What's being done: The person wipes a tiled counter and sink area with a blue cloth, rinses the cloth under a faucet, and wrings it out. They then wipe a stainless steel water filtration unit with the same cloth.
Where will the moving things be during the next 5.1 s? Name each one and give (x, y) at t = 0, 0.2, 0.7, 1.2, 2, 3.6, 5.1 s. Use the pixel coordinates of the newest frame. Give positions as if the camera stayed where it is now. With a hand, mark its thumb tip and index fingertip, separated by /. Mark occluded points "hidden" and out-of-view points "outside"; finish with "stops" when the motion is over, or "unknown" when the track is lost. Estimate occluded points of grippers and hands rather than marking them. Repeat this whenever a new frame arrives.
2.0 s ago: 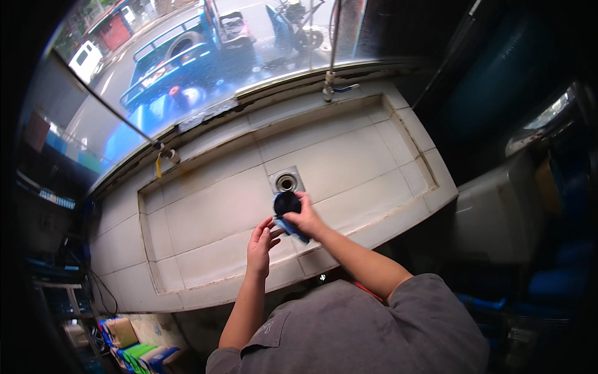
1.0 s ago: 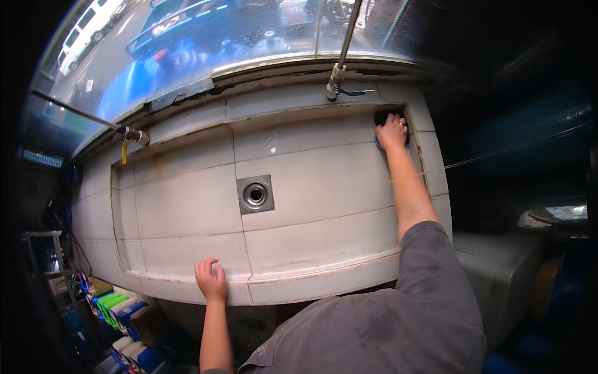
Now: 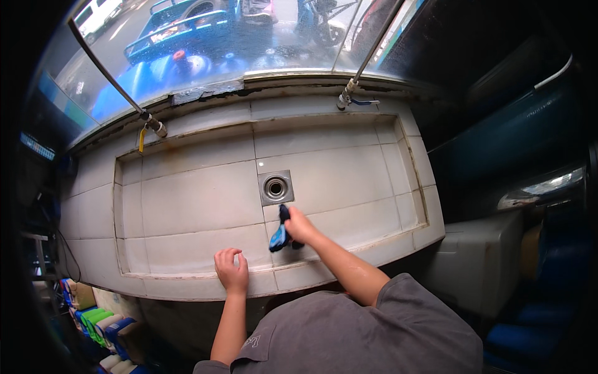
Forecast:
blue cloth: (282, 234) (338, 204) (375, 160) (279, 161) (389, 159) (386, 161) (392, 158)
left hand: (240, 256)/(239, 253) (240, 256)/(239, 254) (238, 257)/(236, 254) (234, 256)/(232, 255) (357, 192)/(345, 167) (359, 114)/(357, 108) (421, 141)/(416, 144)
right hand: (292, 222)/(290, 215) (352, 202)/(343, 186) (363, 169)/(375, 153) (282, 180)/(278, 163) (402, 141)/(388, 145) (391, 150)/(383, 151) (373, 159)/(376, 154)

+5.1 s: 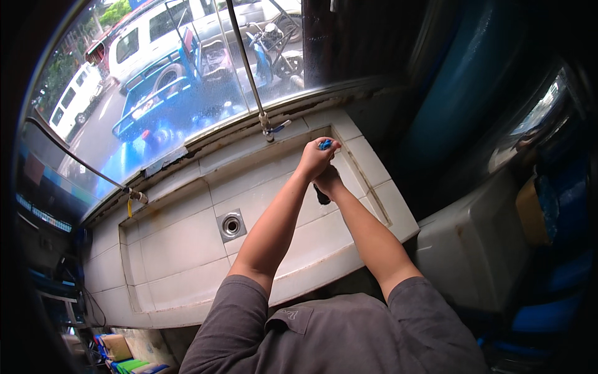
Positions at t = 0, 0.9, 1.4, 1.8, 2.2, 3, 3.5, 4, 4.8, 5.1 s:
blue cloth: (323, 170) (327, 166) (297, 184) (278, 215) (225, 215) (261, 241) (281, 258) (268, 251) (296, 216) (285, 233)
left hand: (339, 143)/(338, 147) (341, 159)/(334, 159) (307, 167)/(307, 173) (260, 181)/(264, 194) (216, 182)/(221, 187) (256, 218)/(256, 220) (273, 236)/(272, 236) (262, 227)/(261, 228) (301, 201)/(301, 194) (289, 216)/(288, 210)
right hand: (311, 176)/(313, 171) (315, 181)/(314, 173) (288, 207)/(294, 203) (276, 216)/(285, 211) (286, 233)/(300, 208) unknown

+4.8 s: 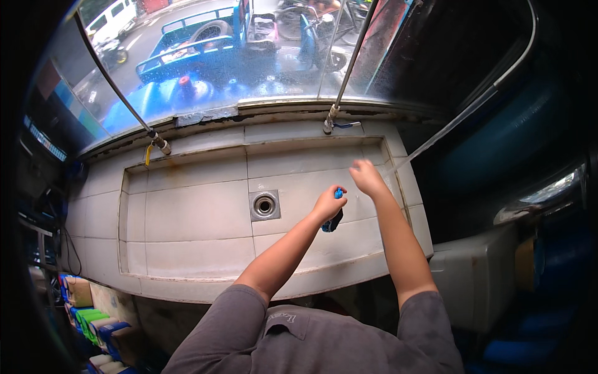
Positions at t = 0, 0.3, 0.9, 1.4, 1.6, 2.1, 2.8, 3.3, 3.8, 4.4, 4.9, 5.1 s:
blue cloth: (334, 213) (318, 226) (318, 219) (344, 204) (368, 195) (376, 167) (341, 198) (319, 206) (302, 212) (248, 246) (245, 247) (239, 248)
left hand: (345, 201)/(343, 194) (327, 211)/(326, 205) (328, 205)/(326, 198) (354, 190)/(348, 180) (380, 180)/(374, 168) (387, 166)/(371, 161) (356, 188)/(354, 183) (310, 177)/(308, 182) (286, 188)/(293, 195) (248, 241)/(237, 235) (242, 248)/(231, 241) (235, 248)/(227, 239)
right hand: (350, 168)/(355, 159) (340, 141)/(350, 119) (335, 143)/(350, 121) (372, 158)/(367, 157) (385, 168)/(383, 165) (385, 162)/(368, 161) (325, 217)/(326, 211) (309, 212)/(310, 207) (303, 217)/(307, 210) (309, 156)/(324, 130) (297, 161)/(314, 130) (335, 137)/(352, 113)

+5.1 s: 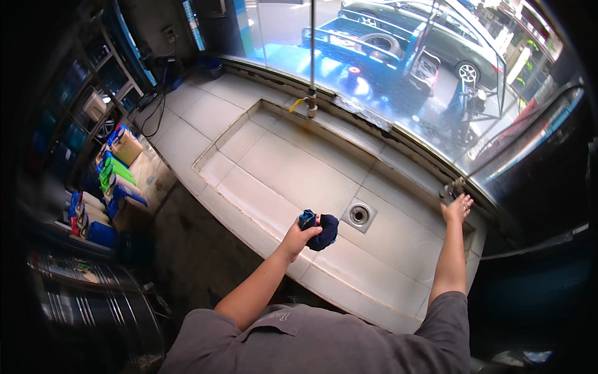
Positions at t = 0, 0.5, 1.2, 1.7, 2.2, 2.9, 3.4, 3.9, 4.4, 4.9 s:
blue cloth: (320, 230) (304, 209) (415, 210) (422, 177) (357, 123) (404, 155) (335, 143) (407, 167) (252, 199) (214, 173)
left hand: (319, 228)/(315, 217) (301, 209)/(303, 197) (277, 193)/(280, 189) (239, 197)/(238, 192) (240, 196)/(239, 191) (239, 195)/(239, 191) (237, 195)/(237, 192) (240, 195)/(240, 191) (222, 184)/(217, 178) (189, 151)/(188, 147)
right hand: (442, 204)/(466, 193) (345, 218)/(362, 201) (427, 202)/(444, 205) (412, 179)/(426, 171) (365, 124)/(361, 115) (409, 148)/(408, 147) (345, 142)/(341, 132) (407, 170)/(410, 162) (260, 200)/(258, 188) (211, 177)/(208, 174)

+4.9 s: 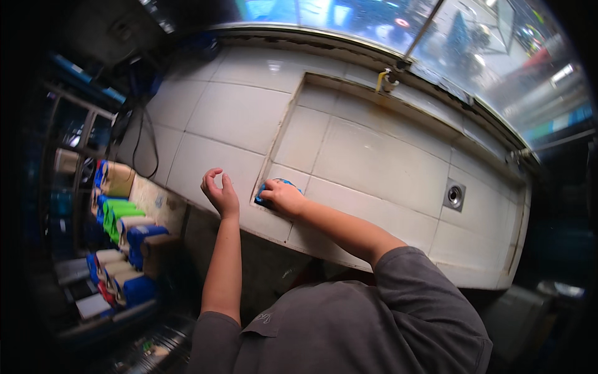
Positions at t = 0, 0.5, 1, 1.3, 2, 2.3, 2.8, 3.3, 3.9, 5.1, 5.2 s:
blue cloth: (272, 192) (338, 113) (383, 128) (395, 121) (422, 155) (313, 177) (430, 180) (399, 202) (430, 220) (382, 159) (369, 163)
left hand: (225, 176)/(221, 173) (246, 163)/(239, 157) (245, 161)/(239, 156) (245, 160)/(239, 156) (241, 157)/(235, 155) (239, 155)/(233, 152) (239, 154)/(233, 151) (232, 151)/(227, 149) (279, 212)/(275, 205) (287, 217)/(285, 214) (288, 217)/(285, 214)
right hand: (271, 199)/(264, 196) (324, 106)/(325, 104) (369, 127)/(376, 118) (395, 126)/(395, 123) (430, 146)/(430, 152) (319, 183)/(319, 178) (426, 180)/(424, 177) (406, 210)/(402, 204) (437, 225)/(432, 222) (387, 173)/(384, 160) (379, 178)/(375, 165)

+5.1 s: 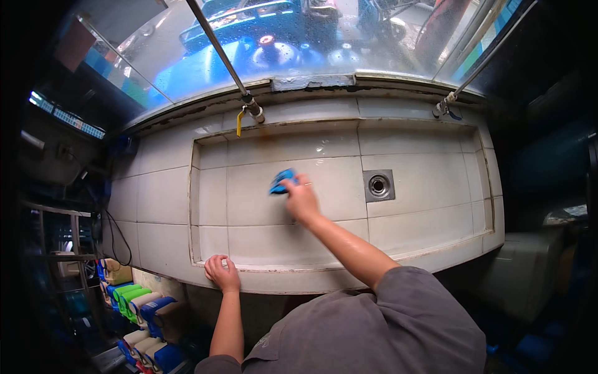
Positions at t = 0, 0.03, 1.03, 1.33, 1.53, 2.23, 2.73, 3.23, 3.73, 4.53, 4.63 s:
blue cloth: (283, 182) (273, 191) (246, 163) (336, 147) (353, 165) (460, 161) (398, 146) (458, 192) (373, 147) (354, 152) (365, 166)
right hand: (294, 193)/(285, 183) (289, 200)/(279, 191) (255, 169)/(252, 162) (335, 147)/(340, 143) (359, 159)/(367, 154) (457, 161)/(461, 155) (403, 157)/(396, 146) (458, 191)/(462, 182) (378, 158)/(371, 149) (362, 152)/(353, 150) (372, 160)/(364, 160)

